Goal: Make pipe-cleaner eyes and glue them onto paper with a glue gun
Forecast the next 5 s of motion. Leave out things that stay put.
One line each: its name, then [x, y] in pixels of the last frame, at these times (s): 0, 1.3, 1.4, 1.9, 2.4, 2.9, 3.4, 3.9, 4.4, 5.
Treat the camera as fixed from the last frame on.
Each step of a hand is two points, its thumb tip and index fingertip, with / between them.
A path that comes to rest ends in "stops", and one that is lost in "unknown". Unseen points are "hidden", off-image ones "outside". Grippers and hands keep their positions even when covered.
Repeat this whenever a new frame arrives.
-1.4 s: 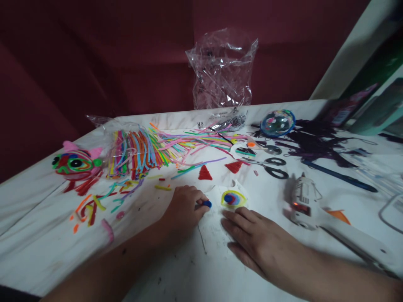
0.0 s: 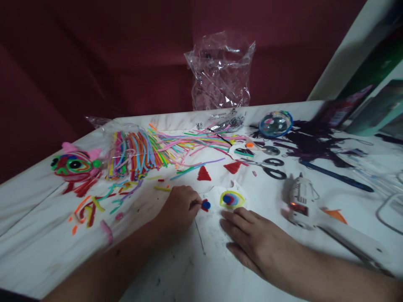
left hand: [198, 206]/[202, 208] [200, 195]/[202, 200] [198, 193]/[201, 198] [200, 203]/[209, 200] [207, 207]/[207, 204] [174, 170]/[176, 179] [159, 167]/[162, 171] [171, 215]/[172, 221] [175, 212]/[175, 217] [170, 197]/[165, 208]
right hand: [228, 241]/[219, 224] [228, 241]/[219, 224] [228, 241]/[219, 224] [227, 242]/[219, 224] [227, 241]/[219, 224] [233, 236]/[230, 237] [234, 228]/[238, 233] [235, 234]/[235, 240] [245, 299]/outside [240, 287]/[247, 296]

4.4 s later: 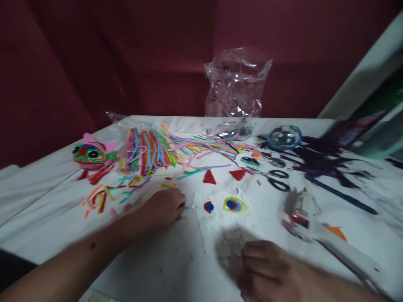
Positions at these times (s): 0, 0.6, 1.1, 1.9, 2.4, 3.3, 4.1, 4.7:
short purple pipe cleaner piece: [177, 218] [177, 218] [176, 218] [200, 209] [215, 203] [215, 211] [216, 214] [212, 209]
left hand: [182, 208]/[181, 212] [179, 193]/[174, 202] [173, 209]/[174, 215] unknown
right hand: [246, 288]/outside [240, 281]/[246, 292] [240, 284]/[228, 288] [241, 231]/[242, 243] [212, 210]/[218, 224] [219, 218]/[225, 235] [219, 219]/[222, 235] [222, 219]/[220, 227]

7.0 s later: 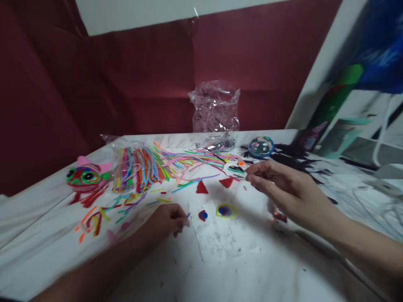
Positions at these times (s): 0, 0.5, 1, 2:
white hot glue gun: [280, 220] [287, 216] [288, 199] [241, 212]
short purple pipe cleaner piece: [188, 219] [191, 211] [197, 221] [198, 226]
left hand: [187, 221]/[184, 223] [191, 214]/[187, 219] [194, 224]/[192, 227] [193, 228]/[195, 232]
right hand: [254, 178]/[249, 181] [302, 232]/[292, 218] [290, 214]/[282, 211] [239, 213]/[237, 235]

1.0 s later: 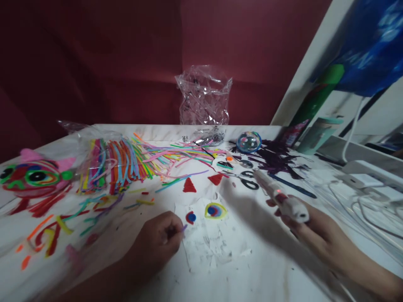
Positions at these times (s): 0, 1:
white hot glue gun: [282, 200] [233, 215]
right hand: [283, 215]/[274, 211] [233, 218]/[229, 241]

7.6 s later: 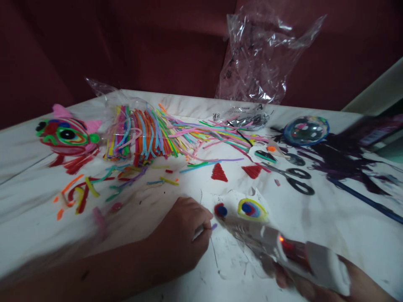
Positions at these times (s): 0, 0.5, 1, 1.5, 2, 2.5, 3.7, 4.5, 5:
white hot glue gun: hidden hidden hidden [275, 205] [271, 204] [269, 205] stops
short purple pipe cleaner piece: [213, 226] [208, 211] [205, 205] [212, 207] [208, 209] [207, 218] [213, 209] stops
left hand: [204, 227]/[209, 235] [203, 213]/[203, 219] [202, 207]/[198, 213] [204, 205]/[205, 208] [203, 204]/[206, 208] [200, 212]/[205, 216] [211, 212]/[210, 211] [211, 210]/[218, 209] [211, 212]/[217, 209]

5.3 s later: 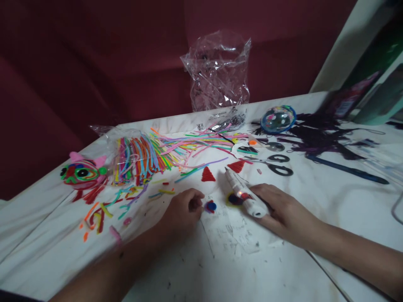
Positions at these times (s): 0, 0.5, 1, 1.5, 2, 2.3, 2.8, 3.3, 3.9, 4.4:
white hot glue gun: [247, 195] [249, 196] [249, 195] [249, 196] [250, 194] [281, 165] [308, 186] [306, 199] stops
left hand: [200, 208]/[205, 200] [199, 206]/[204, 204] [206, 206]/[206, 206] [206, 202]/[207, 207] [195, 205]/[208, 205] [197, 197]/[202, 194] [192, 189]/[193, 197] [191, 188]/[195, 193] [189, 200]/[192, 210] [186, 203]/[190, 210]
right hand: [252, 210]/[243, 197] [252, 211]/[244, 198] [251, 212]/[243, 197] [251, 211]/[243, 198] [252, 209]/[245, 198] [277, 183]/[279, 183] [324, 196]/[306, 188] [325, 194]/[315, 182] [215, 211]/[204, 209] [227, 180]/[232, 187]

